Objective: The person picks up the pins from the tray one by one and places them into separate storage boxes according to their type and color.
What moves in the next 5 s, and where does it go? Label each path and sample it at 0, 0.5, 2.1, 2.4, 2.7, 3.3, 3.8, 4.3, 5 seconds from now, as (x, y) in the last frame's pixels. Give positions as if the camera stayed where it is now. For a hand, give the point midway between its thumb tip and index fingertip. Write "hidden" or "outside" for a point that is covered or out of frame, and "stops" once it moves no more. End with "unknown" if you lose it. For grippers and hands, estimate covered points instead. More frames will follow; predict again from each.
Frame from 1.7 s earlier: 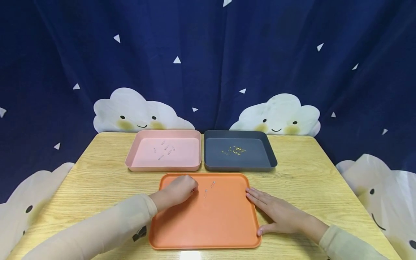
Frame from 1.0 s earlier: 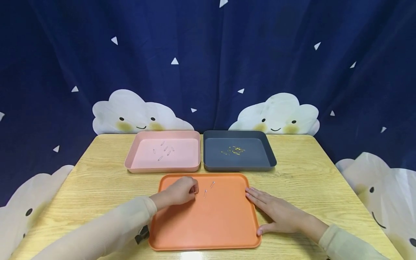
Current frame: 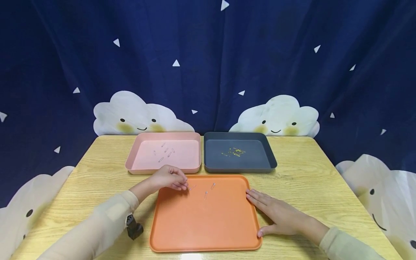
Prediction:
silver safety pin: (187, 188) (176, 167) hidden hidden hidden (161, 159) stops
left hand: (188, 181) (178, 162) unknown

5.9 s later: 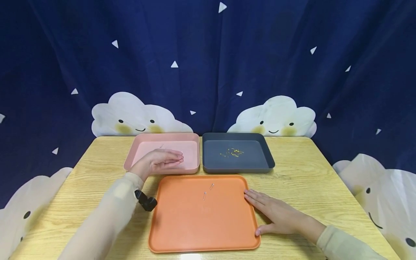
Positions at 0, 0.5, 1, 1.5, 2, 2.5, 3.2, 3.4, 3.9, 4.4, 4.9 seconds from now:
silver safety pin: (182, 159) (177, 151) (175, 148) hidden hidden hidden (177, 155) stops
left hand: (183, 157) (178, 148) (180, 147) (178, 148) (178, 150) unknown

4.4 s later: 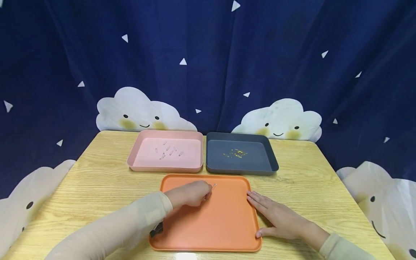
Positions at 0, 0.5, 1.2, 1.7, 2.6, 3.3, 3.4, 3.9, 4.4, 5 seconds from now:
silver safety pin: hidden (205, 191) (194, 181) (182, 166) (175, 152) (173, 146) (172, 146) (171, 147) (172, 148) (174, 150)
left hand: (205, 198) (205, 193) (196, 180) (183, 165) (178, 150) (178, 147) (176, 145) (173, 145) (195, 151) (218, 185)

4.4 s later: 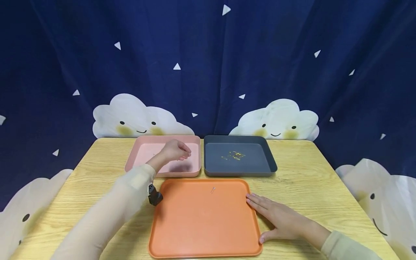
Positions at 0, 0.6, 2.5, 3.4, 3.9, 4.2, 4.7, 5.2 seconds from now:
silver safety pin: (213, 190) (213, 190) (208, 188) (196, 184) (186, 174) (180, 167) (169, 156) (163, 147)
left hand: (192, 155) (216, 188) (208, 191) (198, 181) (189, 171) (182, 166) (172, 155) (168, 145)

